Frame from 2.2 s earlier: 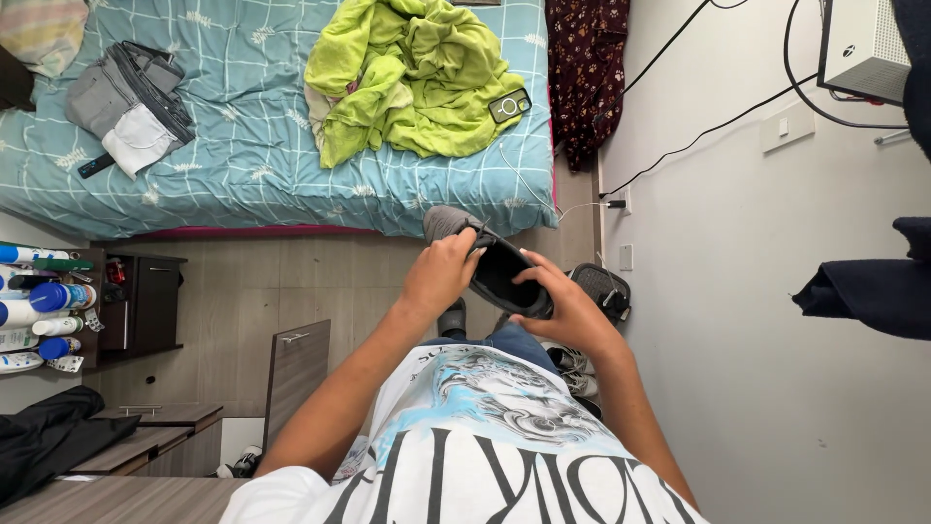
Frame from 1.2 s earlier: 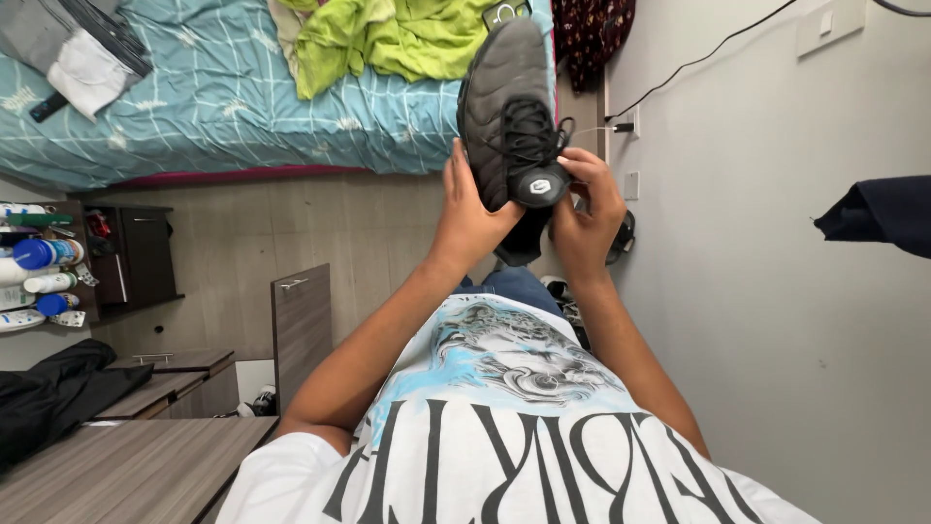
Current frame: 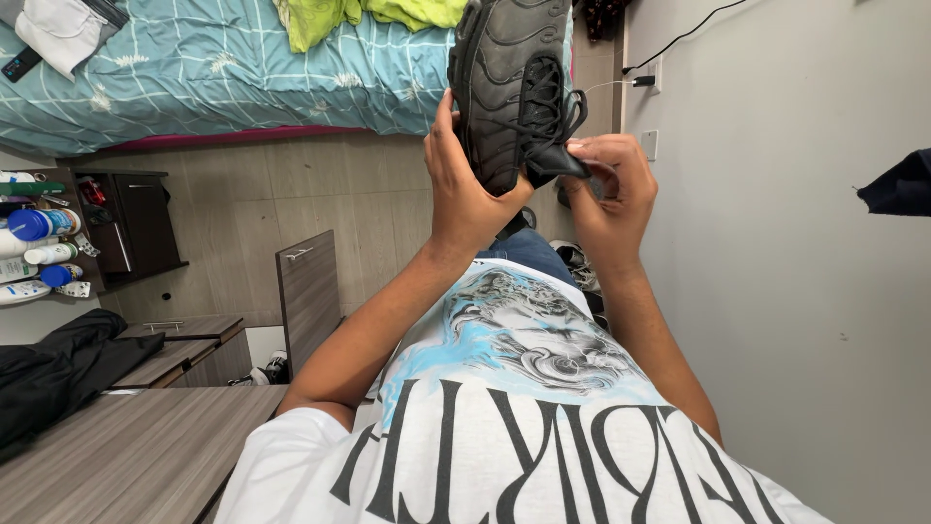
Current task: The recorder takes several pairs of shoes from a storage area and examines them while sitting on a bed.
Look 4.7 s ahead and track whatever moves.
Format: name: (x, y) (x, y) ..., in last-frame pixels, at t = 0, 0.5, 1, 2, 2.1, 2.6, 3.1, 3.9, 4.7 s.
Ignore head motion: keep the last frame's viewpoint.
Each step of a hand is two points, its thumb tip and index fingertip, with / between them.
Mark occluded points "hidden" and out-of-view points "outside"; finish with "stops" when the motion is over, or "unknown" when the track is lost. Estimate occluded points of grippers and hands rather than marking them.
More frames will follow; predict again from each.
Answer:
grey ribbed sneaker with black laces: (512, 96) (539, 123) (528, 138) (603, 115) (601, 123) (639, 164) (632, 157) (650, 189) (634, 367)
left hand: (529, 169)/(447, 94) (523, 200)/(475, 98) (514, 205)/(478, 101) (606, 192)/(567, 79) (634, 197)/(590, 81) (636, 107)/(641, 82) (645, 84)/(660, 58) (571, 139)/(614, 136) (585, 373)/(626, 391)
right hand: (566, 164)/(579, 152) (561, 178)/(557, 93) (574, 142)/(546, 81) (573, 204)/(592, 171) (603, 188)/(619, 163) (667, 185)/(658, 172) (670, 182)/(668, 167) (650, 219)/(660, 221) (596, 391)/(604, 397)

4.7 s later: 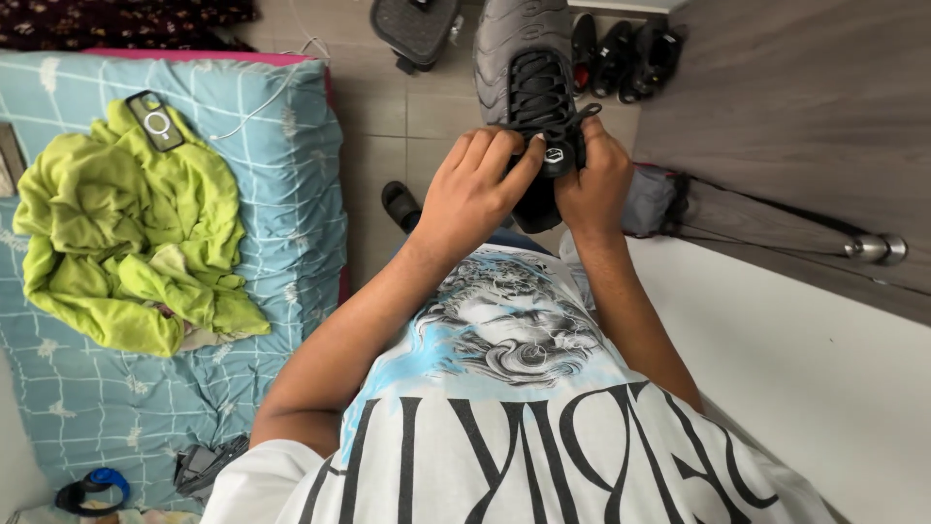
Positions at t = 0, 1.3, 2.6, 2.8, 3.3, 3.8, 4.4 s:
grey ribbed sneaker with black laces: (529, 99) outside outside outside outside (702, 8) (654, 45)
left hand: (514, 176)/(538, 133) (650, 167)/(672, 141) (711, 114)/(722, 103) (697, 119)/(703, 111) (635, 106)/(642, 97) (624, 86)/(629, 85) (604, 91)/(608, 86)
right hand: (563, 139)/(575, 128) (684, 108)/(692, 114) (699, 121)/(685, 118) (681, 128)/(675, 119) (637, 115)/(639, 106) (634, 92)/(633, 87) (617, 86)/(612, 86)

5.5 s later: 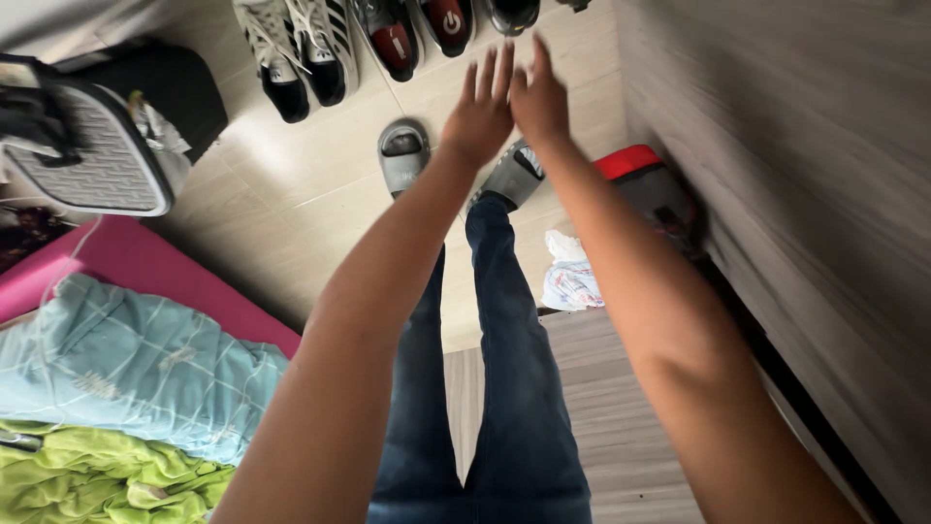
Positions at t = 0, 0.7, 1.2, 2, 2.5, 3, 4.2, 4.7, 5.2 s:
left hand: (503, 107)/(517, 66) (404, 361)/(413, 338) (292, 426)/(285, 401) (205, 422)/(217, 423) (269, 425)/(288, 419) (341, 519)/(351, 498) (385, 485)/(394, 475) (403, 514)/(414, 504) outside/(374, 517)
right hand: (518, 71)/(538, 37) (533, 313)/(545, 276) (529, 327)/(546, 292) (409, 389)/(414, 341) (454, 283)/(459, 253) (413, 305)/(418, 272) (251, 515)/(263, 490) outside/(147, 517) (106, 432)/(119, 417)

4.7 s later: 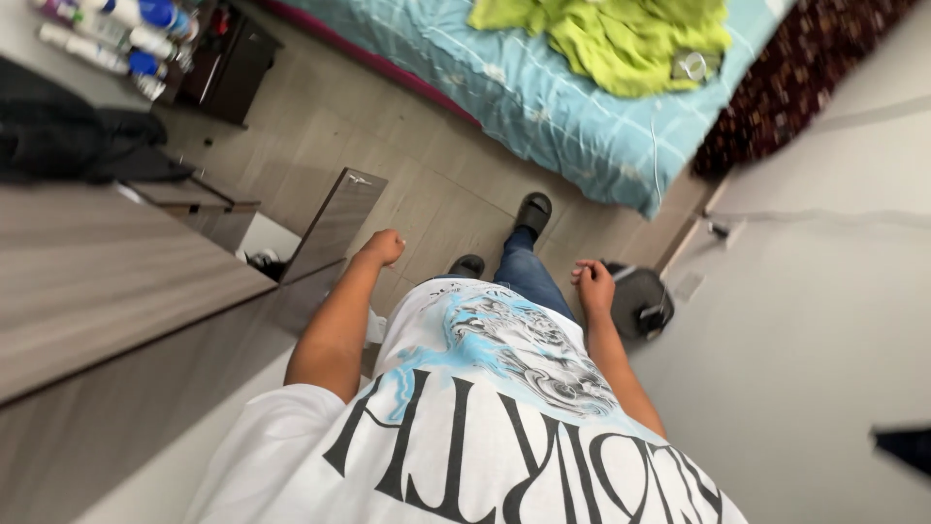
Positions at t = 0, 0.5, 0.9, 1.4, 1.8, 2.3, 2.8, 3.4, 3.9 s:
left hand: (406, 241)/(400, 245) (426, 218)/(425, 231) (432, 199)/(437, 199) (400, 193)/(397, 188) (384, 191)/(385, 190) (411, 200)/(409, 200) (340, 139)/(339, 145) (380, 177)/(383, 179) (336, 101)/(336, 107)
right hand: (586, 269)/(577, 264) (609, 203)/(604, 206) (581, 122)/(578, 127) (536, 89)/(535, 96) (464, 39)/(464, 48) outside/(387, 2) (291, 1)/(295, 10) (281, 40)/(284, 46) (260, 18)/(267, 24)

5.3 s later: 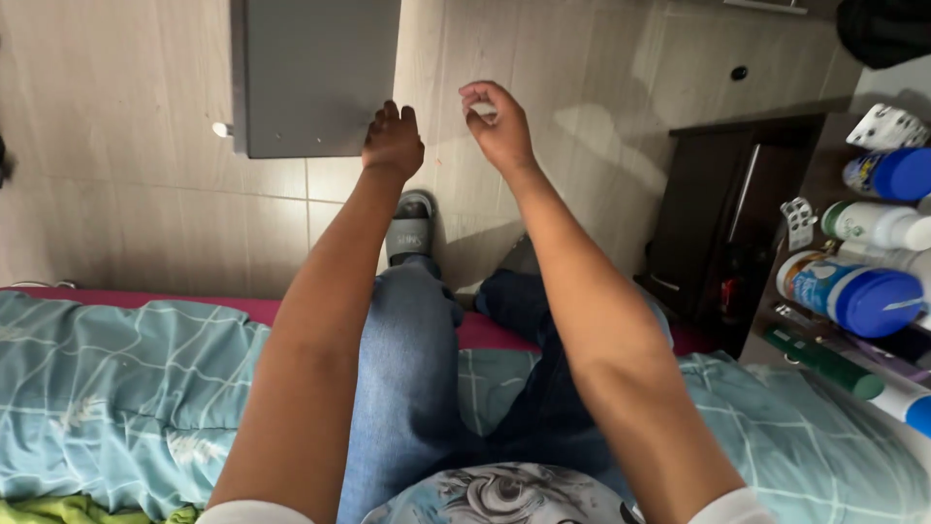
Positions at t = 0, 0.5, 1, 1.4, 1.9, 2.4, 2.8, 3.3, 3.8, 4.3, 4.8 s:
left hand: (415, 141)/(403, 120) (445, 35)/outside outside outside (463, 5)/outside outside outside unknown
right hand: (468, 111)/(465, 92) (471, 8)/outside unknown

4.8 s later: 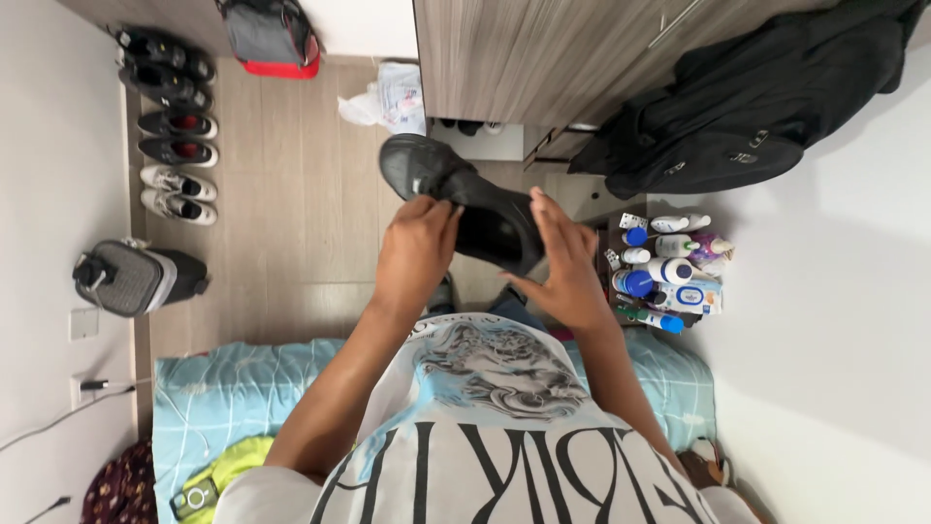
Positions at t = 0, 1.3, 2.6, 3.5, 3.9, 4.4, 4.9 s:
black leather sneaker with silver lace tag: (463, 204) (516, 179) (483, 208) (455, 254) (405, 286) (446, 280) (413, 320)
left hand: (454, 210)/(446, 217) (459, 175)/(471, 150) (393, 293)/(416, 292) (387, 311)/(377, 305) (382, 329)/(351, 328) (390, 319)/(375, 321) (334, 371)/(330, 390)
right hand: (504, 282)/(524, 213) (565, 270)/(569, 184) (514, 222)/(485, 186) (480, 199)/(460, 156) (497, 262)/(450, 144) (512, 307)/(442, 231) (461, 345)/(400, 256)

